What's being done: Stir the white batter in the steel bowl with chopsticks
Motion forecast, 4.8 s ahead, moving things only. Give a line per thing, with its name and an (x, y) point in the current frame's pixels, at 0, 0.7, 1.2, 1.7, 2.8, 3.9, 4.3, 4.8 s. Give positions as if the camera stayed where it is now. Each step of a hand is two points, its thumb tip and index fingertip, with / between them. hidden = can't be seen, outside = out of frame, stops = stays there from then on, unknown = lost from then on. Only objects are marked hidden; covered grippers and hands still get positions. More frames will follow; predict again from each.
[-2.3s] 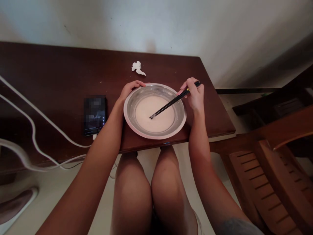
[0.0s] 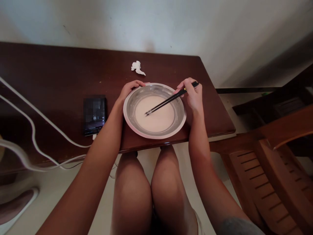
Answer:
pair of black chopsticks: (172, 99) (171, 100) (176, 95) (174, 101) (172, 101) (173, 99) (173, 98) (178, 97)
right hand: (188, 78)/(180, 88) (188, 79)/(180, 89) (193, 76)/(183, 87) (190, 78)/(181, 89) (189, 79)/(180, 89) (189, 78)/(181, 89) (190, 78)/(180, 88) (196, 76)/(184, 88)

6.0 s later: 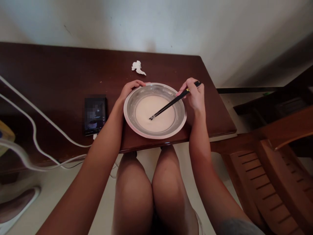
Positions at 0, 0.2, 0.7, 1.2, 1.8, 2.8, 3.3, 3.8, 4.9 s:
right hand: (190, 78)/(182, 90) (193, 77)/(183, 87) (195, 76)/(184, 88) (187, 78)/(180, 89) (199, 76)/(185, 87) (189, 79)/(180, 89) (198, 76)/(185, 86) (194, 77)/(182, 88) (195, 76)/(184, 88)

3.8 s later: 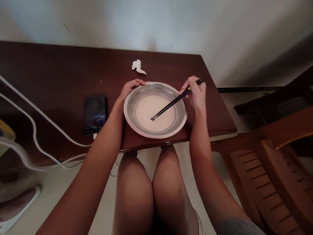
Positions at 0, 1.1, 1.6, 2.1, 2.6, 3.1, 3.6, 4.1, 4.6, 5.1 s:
pair of black chopsticks: (177, 100) (178, 98) (172, 99) (178, 93) (179, 96) (173, 99) (175, 94) (180, 97) (173, 99) (176, 93)

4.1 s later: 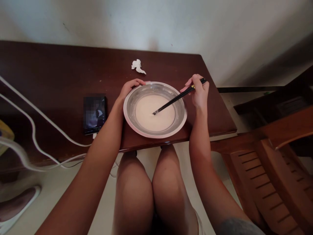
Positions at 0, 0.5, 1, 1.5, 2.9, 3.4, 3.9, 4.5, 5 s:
pair of black chopsticks: (179, 97) (172, 99) (176, 93) (178, 96) (177, 93) (178, 97) (173, 96) (180, 100) (178, 105)
right hand: (198, 73)/(185, 86) (190, 76)/(180, 88) (196, 74)/(183, 84) (199, 73)/(184, 86) (196, 74)/(184, 84) (198, 75)/(184, 86) (191, 75)/(181, 85) (198, 84)/(193, 98) (194, 96)/(187, 109)

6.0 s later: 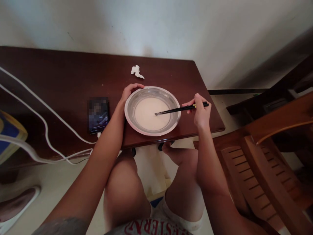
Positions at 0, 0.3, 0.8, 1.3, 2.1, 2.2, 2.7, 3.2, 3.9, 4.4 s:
pair of black chopsticks: (182, 109) (178, 107) (179, 109) (170, 113) (170, 112) (171, 108) (178, 108) (175, 112) (179, 108) (174, 112)
right hand: (196, 93)/(188, 106) (191, 95)/(184, 106) (193, 94)/(184, 107) (183, 96)/(178, 110) (183, 97)/(177, 110) (183, 97)/(178, 107) (192, 94)/(185, 107) (190, 95)/(182, 108) (194, 93)/(185, 106) (188, 95)/(180, 108)

